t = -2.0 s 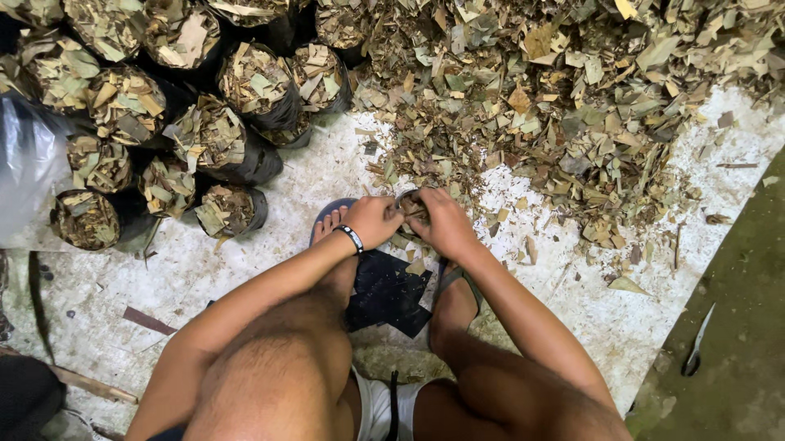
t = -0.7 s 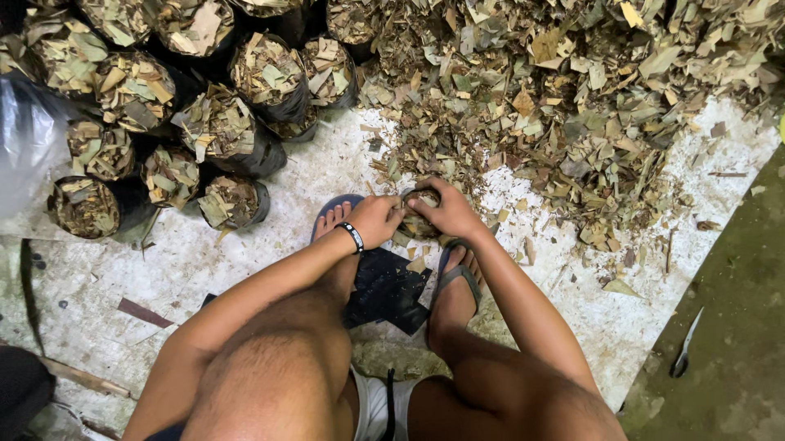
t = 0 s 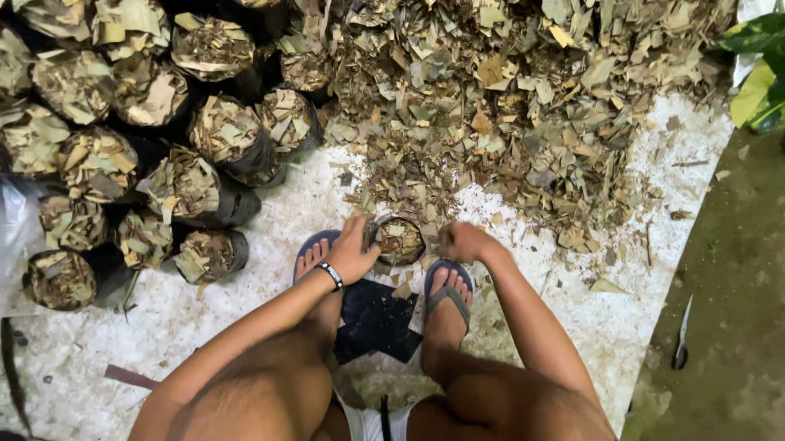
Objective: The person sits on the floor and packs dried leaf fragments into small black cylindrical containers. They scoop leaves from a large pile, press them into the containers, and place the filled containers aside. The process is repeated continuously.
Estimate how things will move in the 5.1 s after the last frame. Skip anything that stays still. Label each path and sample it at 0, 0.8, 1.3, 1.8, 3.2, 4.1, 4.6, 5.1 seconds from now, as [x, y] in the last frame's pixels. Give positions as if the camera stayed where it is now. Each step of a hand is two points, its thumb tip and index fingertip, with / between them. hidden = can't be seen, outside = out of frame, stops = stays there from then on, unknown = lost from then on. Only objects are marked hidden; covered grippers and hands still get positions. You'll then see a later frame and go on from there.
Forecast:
small black planting bag of dried leaves: [397, 240] [361, 210] [373, 224] [371, 267] [409, 209] stops
left hand: [375, 245]/[368, 215] [335, 224]/[342, 187] [348, 234]/[356, 200] [337, 269]/[365, 243] [393, 211]/[395, 185] [385, 195]/[399, 182] stops
right hand: [439, 246]/[442, 240] [373, 306]/[356, 275] [467, 159]/[463, 147] [405, 192]/[410, 179] [459, 179]/[461, 159] [403, 227]/[413, 191] [417, 226]/[402, 200] [421, 218]/[401, 204]

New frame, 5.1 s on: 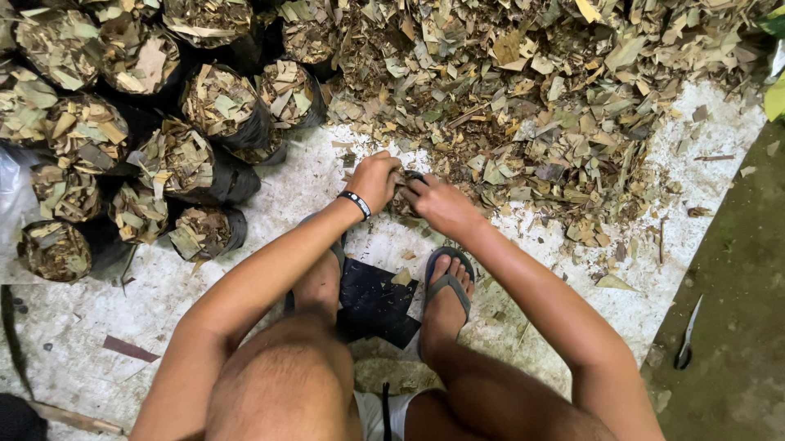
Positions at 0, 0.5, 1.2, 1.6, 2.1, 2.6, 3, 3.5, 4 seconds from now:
left hand: [392, 173]/[398, 168] [374, 179]/[368, 154] [398, 209]/[381, 187] [400, 212]/[389, 185] [396, 214]/[386, 184] [394, 212]/[388, 183] [389, 209]/[380, 189] [387, 197]/[383, 196] [388, 186]/[387, 181]
right hand: [424, 203]/[404, 187] [430, 205]/[404, 179] [415, 205]/[404, 188] [395, 199]/[411, 187] [404, 204]/[407, 168] [393, 202]/[409, 168] [397, 206]/[408, 171] [399, 201]/[406, 169] [402, 208]/[399, 179]

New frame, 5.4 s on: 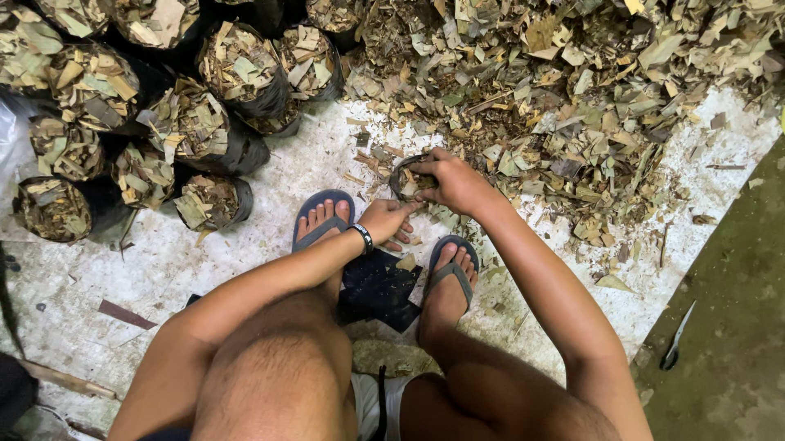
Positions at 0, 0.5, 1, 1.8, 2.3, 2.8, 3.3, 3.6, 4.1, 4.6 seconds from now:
small black planting bag of dried leaves: [413, 180] [414, 181] [413, 180] [415, 180] [422, 184] [418, 182] [412, 189] [409, 195] [428, 176] [458, 168]
left hand: [416, 205]/[410, 217] [415, 204]/[414, 216] [417, 205]/[417, 215] [410, 191]/[395, 166] [416, 186]/[415, 149] [427, 181]/[413, 153] [418, 190]/[413, 156] [406, 190]/[412, 164] [443, 176]/[433, 161] [425, 120]/[413, 127]
right hand: [423, 201]/[413, 167] [421, 210]/[409, 166] [420, 205]/[409, 165] [421, 196]/[419, 184] [450, 192]/[450, 183] [435, 185]/[437, 191] [437, 192]/[428, 193] [431, 204]/[423, 209] [425, 232]/[463, 157] [455, 189]/[477, 152]

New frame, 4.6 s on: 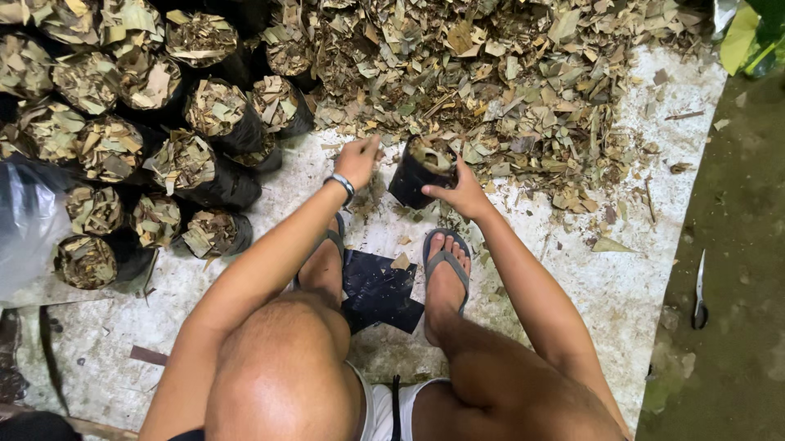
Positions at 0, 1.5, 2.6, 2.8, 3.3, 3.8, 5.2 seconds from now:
small black planting bag of dried leaves: [423, 173] [389, 183] [404, 216] [402, 214] [396, 211] [398, 211] [405, 218]
left hand: [387, 140]/[383, 150] [398, 220]/[386, 166] [406, 232]/[402, 187] [406, 228]/[400, 187] [402, 237]/[395, 184] [402, 237]/[400, 185] [404, 239]/[405, 188]
right hand: [423, 189]/[439, 157] [398, 215]/[417, 167] [414, 242]/[419, 212] [412, 232]/[412, 206] [391, 230]/[384, 203] [396, 221]/[397, 205] [424, 229]/[412, 221]

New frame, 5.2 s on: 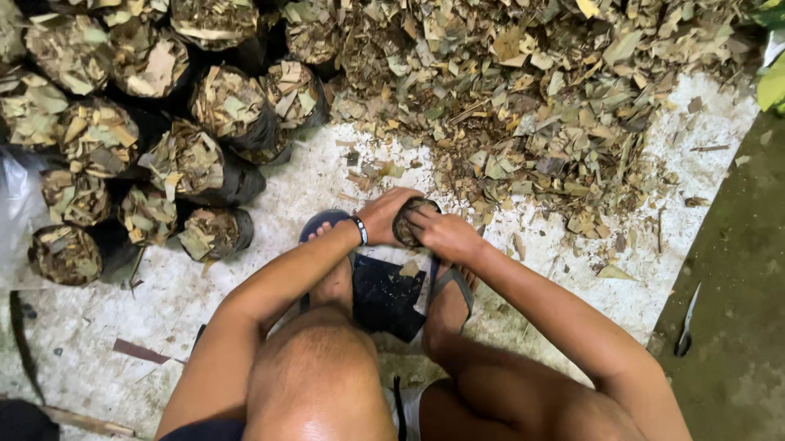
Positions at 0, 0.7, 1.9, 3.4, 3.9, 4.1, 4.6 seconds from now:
small black planting bag of dried leaves: [416, 222] [421, 208] [420, 194] [420, 184] [422, 186] [421, 190] [421, 196]
left hand: [412, 245]/[420, 191] [412, 238]/[425, 172] [427, 223]/[415, 168] [426, 199]/[411, 149] [428, 214]/[401, 149] [413, 224]/[406, 149] [384, 224]/[396, 142]
right hand: [434, 236]/[422, 225] [430, 227]/[421, 208] [436, 206]/[418, 199] [424, 191]/[417, 163] [458, 171]/[460, 145] [438, 190]/[435, 160] [444, 217]/[443, 208]

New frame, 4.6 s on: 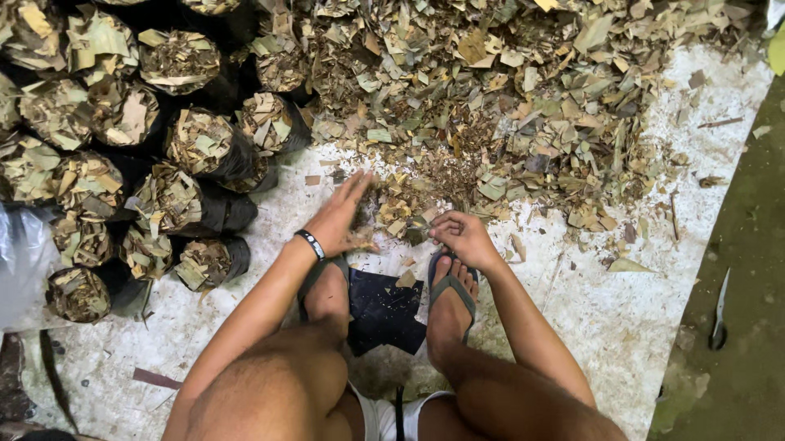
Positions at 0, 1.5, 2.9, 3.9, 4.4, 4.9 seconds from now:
left hand: [368, 247]/[369, 167] [399, 202]/[387, 162] [402, 211]/[404, 191] [403, 209]/[387, 179] [391, 213]/[395, 184] [399, 208]/[400, 195]
right hand: [432, 233]/[432, 223] [408, 219]/[408, 202] [416, 206]/[417, 192] [428, 202]/[413, 193] [423, 201]/[416, 181] [417, 217]/[409, 191]

